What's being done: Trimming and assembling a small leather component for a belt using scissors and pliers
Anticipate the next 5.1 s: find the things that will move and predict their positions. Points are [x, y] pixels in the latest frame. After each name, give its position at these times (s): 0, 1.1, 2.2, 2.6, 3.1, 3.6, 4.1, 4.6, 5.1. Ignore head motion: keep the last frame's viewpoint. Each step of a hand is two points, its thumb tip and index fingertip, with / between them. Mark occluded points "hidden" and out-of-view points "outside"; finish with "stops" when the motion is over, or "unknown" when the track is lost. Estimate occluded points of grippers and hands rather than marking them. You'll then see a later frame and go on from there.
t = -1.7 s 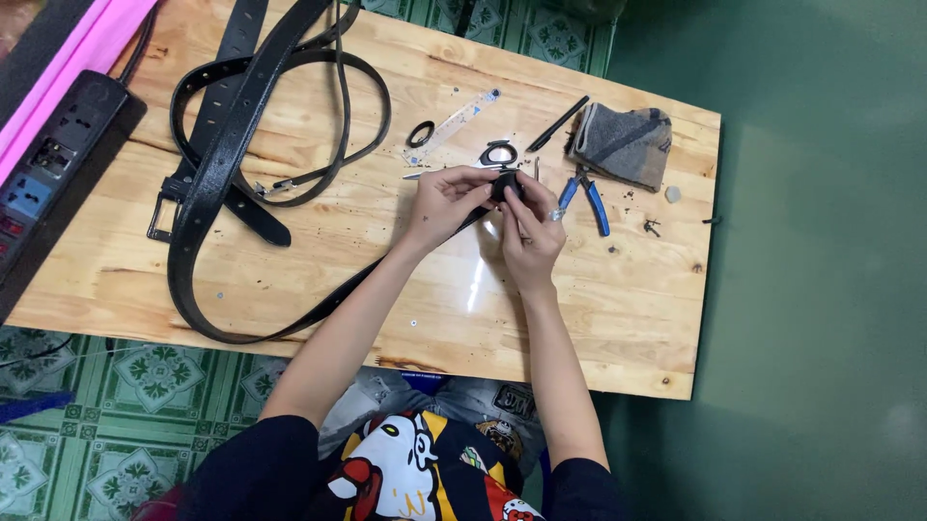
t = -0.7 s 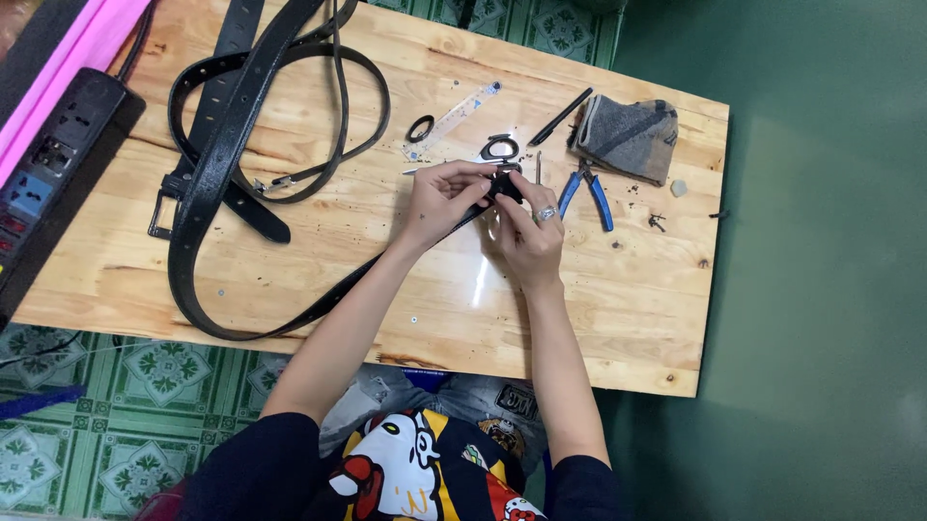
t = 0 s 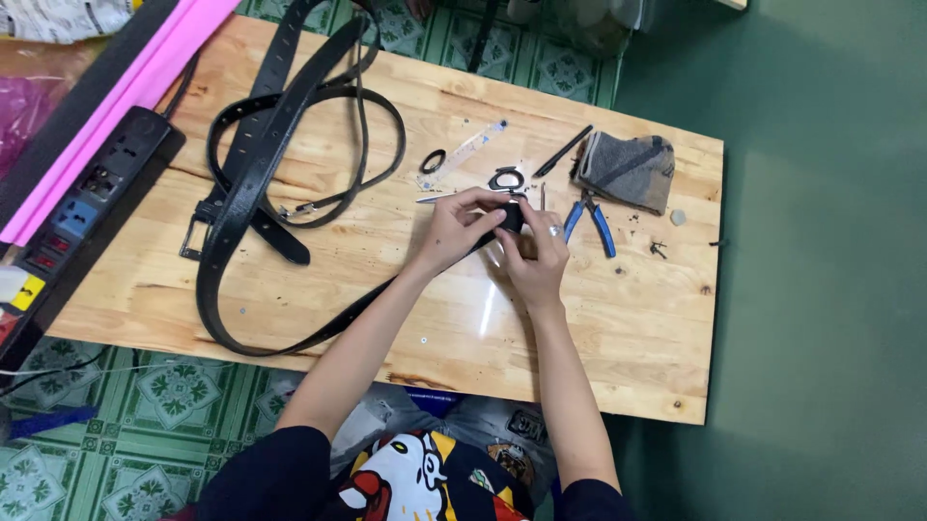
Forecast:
long black leather belt strap: [211, 269] [207, 269] [202, 266] [192, 269] [195, 262] [210, 258] stops
metal buckle with black leather tab: [511, 219] [508, 224] [512, 219] [518, 215] [522, 218] [542, 218] [540, 218] [536, 223] [535, 224]
small black leather keeper loop: [432, 161] [432, 161] [432, 161] [432, 161] [432, 161] [432, 161] [443, 184] [498, 215] [508, 218]
clear plastic ruler: [462, 153] [462, 153] [462, 153] [462, 153] [462, 153] [462, 153] [480, 158] [469, 173] [469, 173]
left hand: [505, 213]/[509, 195] [500, 208]/[507, 195] [493, 204]/[508, 204] [506, 218]/[507, 200] [504, 213]/[509, 200] [490, 231]/[478, 205] [447, 189]/[448, 157] [510, 217]/[512, 194] [505, 225]/[516, 192]
right hand: [500, 225]/[523, 199] [494, 230]/[517, 207] [509, 220]/[526, 201] [513, 219]/[539, 196] [512, 219]/[539, 199] [533, 210]/[562, 197] [535, 213]/[558, 202] [525, 216]/[540, 209] [525, 216]/[540, 209]

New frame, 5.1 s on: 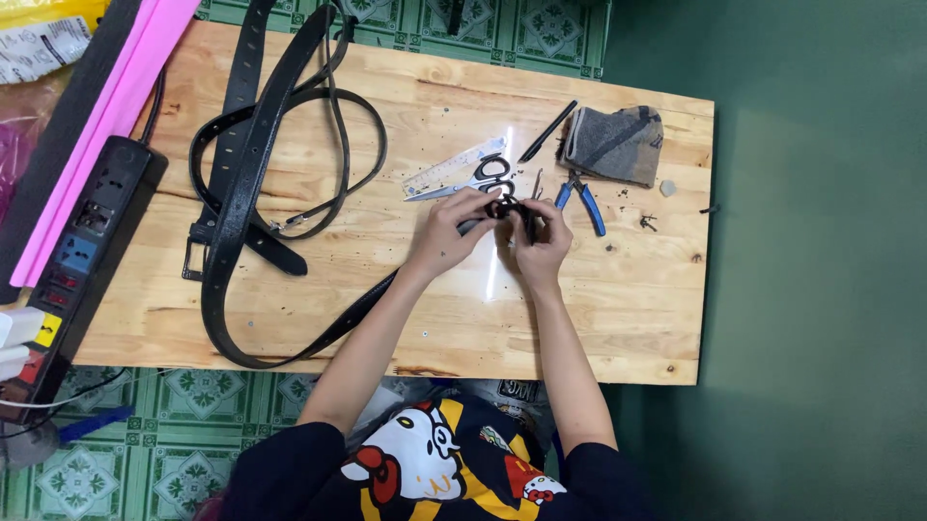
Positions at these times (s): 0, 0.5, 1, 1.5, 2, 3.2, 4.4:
metal buckle with black leather tab: [523, 217] [517, 221] [506, 218] [504, 217] [518, 224] [522, 220] [498, 205]
left hand: [493, 221]/[500, 189] [495, 220]/[497, 195] [488, 216]/[496, 188] [483, 207]/[489, 189] [488, 217]/[500, 200] [493, 214]/[499, 200] [483, 205]/[481, 182]
right hand: [512, 209]/[526, 202] [504, 214]/[514, 201] [520, 227]/[506, 205] [493, 243]/[510, 205] [504, 219]/[528, 202] [508, 215]/[533, 193] [516, 224]/[517, 197]

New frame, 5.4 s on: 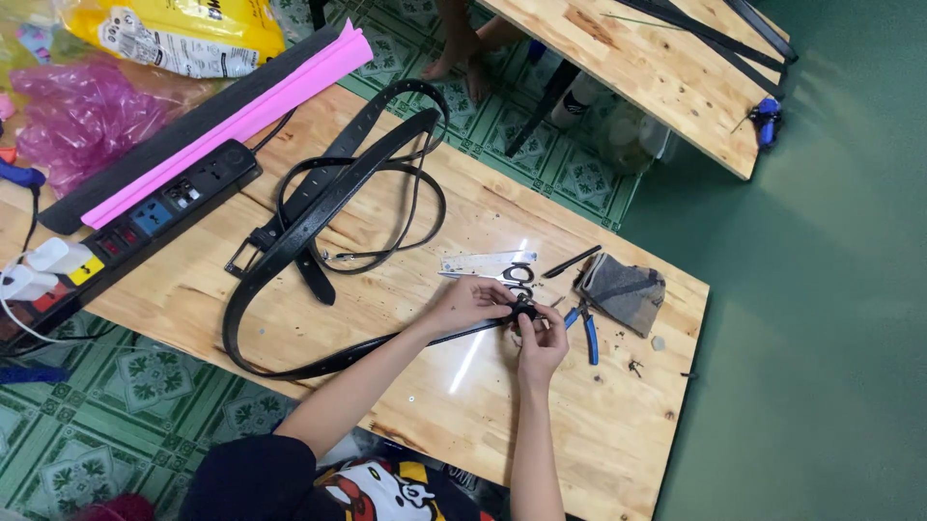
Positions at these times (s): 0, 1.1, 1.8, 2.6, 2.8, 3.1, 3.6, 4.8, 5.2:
metal buckle with black leather tab: [524, 311] [520, 320] [518, 316] [519, 319] [513, 320] stops
right hand: [524, 316]/[537, 308] [521, 319]/[532, 316] [516, 318]/[530, 307] [517, 317]/[529, 312] [514, 320]/[528, 313] [515, 326]/[525, 316] [512, 327]/[520, 323] stops

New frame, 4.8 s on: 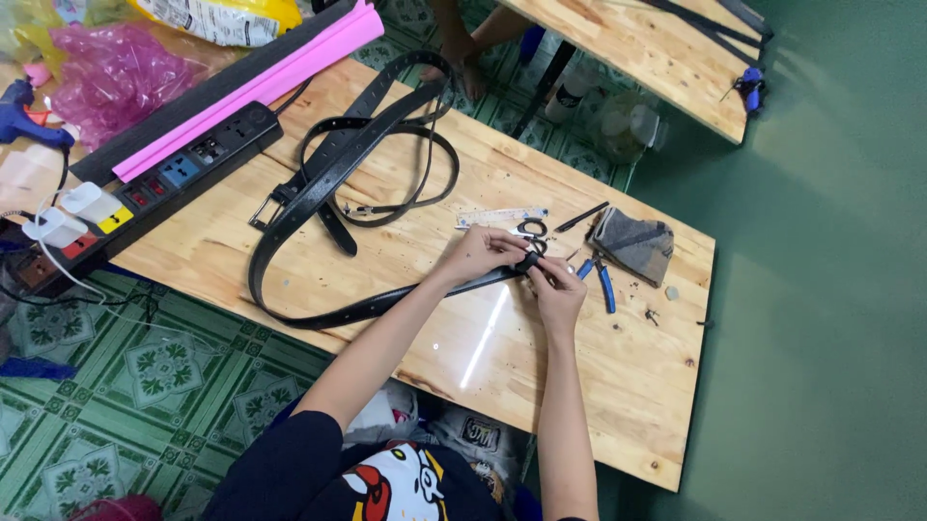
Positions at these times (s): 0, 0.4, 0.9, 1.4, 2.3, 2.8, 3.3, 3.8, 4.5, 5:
left hand: [527, 260]/[530, 240] [524, 253]/[532, 237] [521, 252]/[525, 236] [522, 251]/[529, 234] [500, 258]/[505, 245] [515, 256]/[530, 238] [519, 262]/[530, 247] [521, 259]/[532, 246] [520, 261]/[538, 243] [517, 262]/[535, 236]
right hand: [525, 269]/[535, 258] [526, 265]/[534, 257] [525, 262]/[530, 258] [526, 264]/[536, 255] [543, 264]/[553, 255] [542, 265]/[550, 259] [539, 273]/[545, 266] [536, 273]/[540, 267] [536, 264]/[540, 255] [526, 249]/[538, 241]

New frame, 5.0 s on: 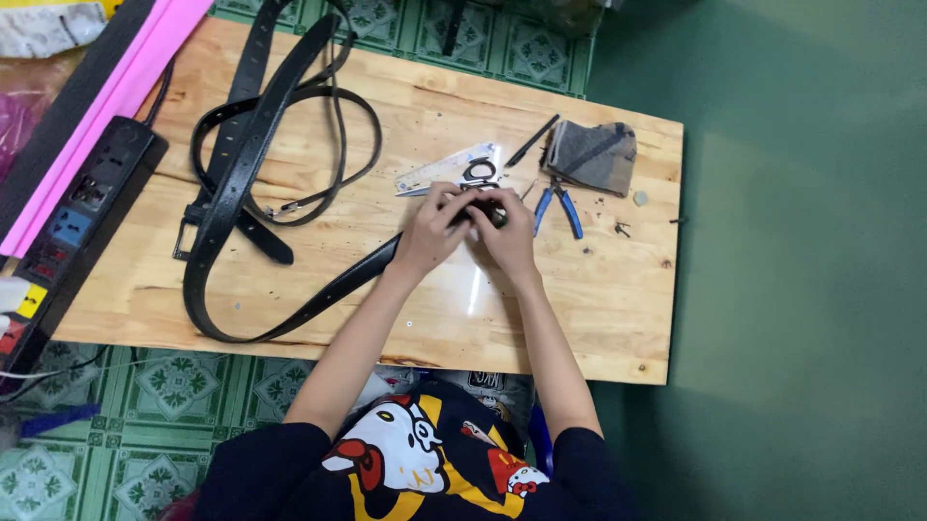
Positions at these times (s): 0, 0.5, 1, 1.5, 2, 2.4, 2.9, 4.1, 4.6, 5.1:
left hand: [466, 220]/[477, 191] [471, 228]/[475, 195] [465, 225]/[461, 203] [459, 220]/[463, 204] [462, 222]/[471, 205] [464, 226]/[476, 208] [467, 222]/[477, 206] [467, 218]/[465, 203] stops
right hand: [471, 207]/[481, 196] [481, 212]/[486, 201] [481, 212]/[479, 203] [482, 209]/[471, 202] [482, 207]/[479, 201] [486, 215]/[489, 208] [492, 213]/[491, 205] [481, 221]/[488, 205] [483, 228]/[486, 196] [486, 220]/[492, 197]

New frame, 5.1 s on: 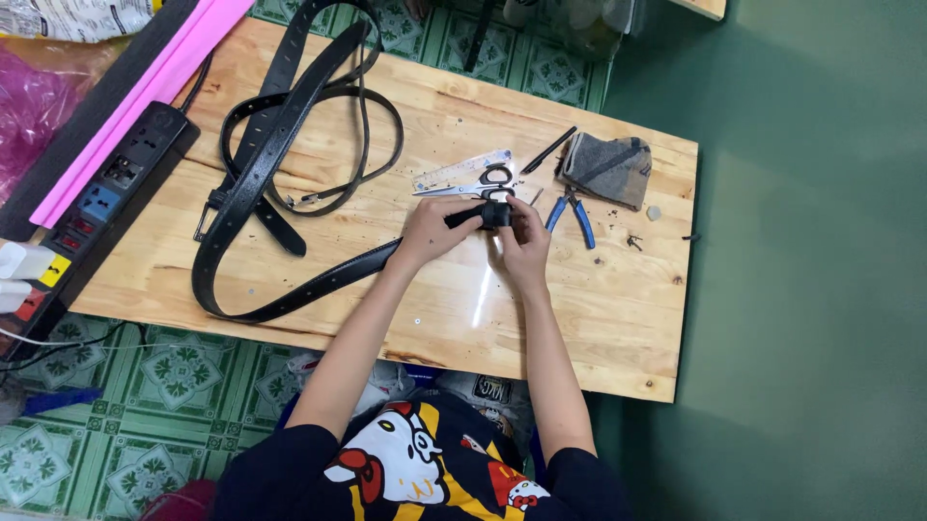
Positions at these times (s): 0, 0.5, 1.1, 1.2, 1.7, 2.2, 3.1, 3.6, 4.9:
left hand: [481, 218]/[486, 201] [475, 223]/[478, 204] [474, 219]/[476, 202] [474, 222]/[474, 205] [475, 223]/[469, 202] [474, 222]/[471, 202] [469, 220]/[481, 213] stops
right hand: [500, 221]/[507, 198] [495, 228]/[510, 195] [487, 226]/[502, 198] [485, 228]/[500, 198] [479, 230]/[495, 195] [477, 227]/[498, 197] [481, 227]/[500, 202] [491, 226]/[503, 202] [475, 228]/[491, 211]

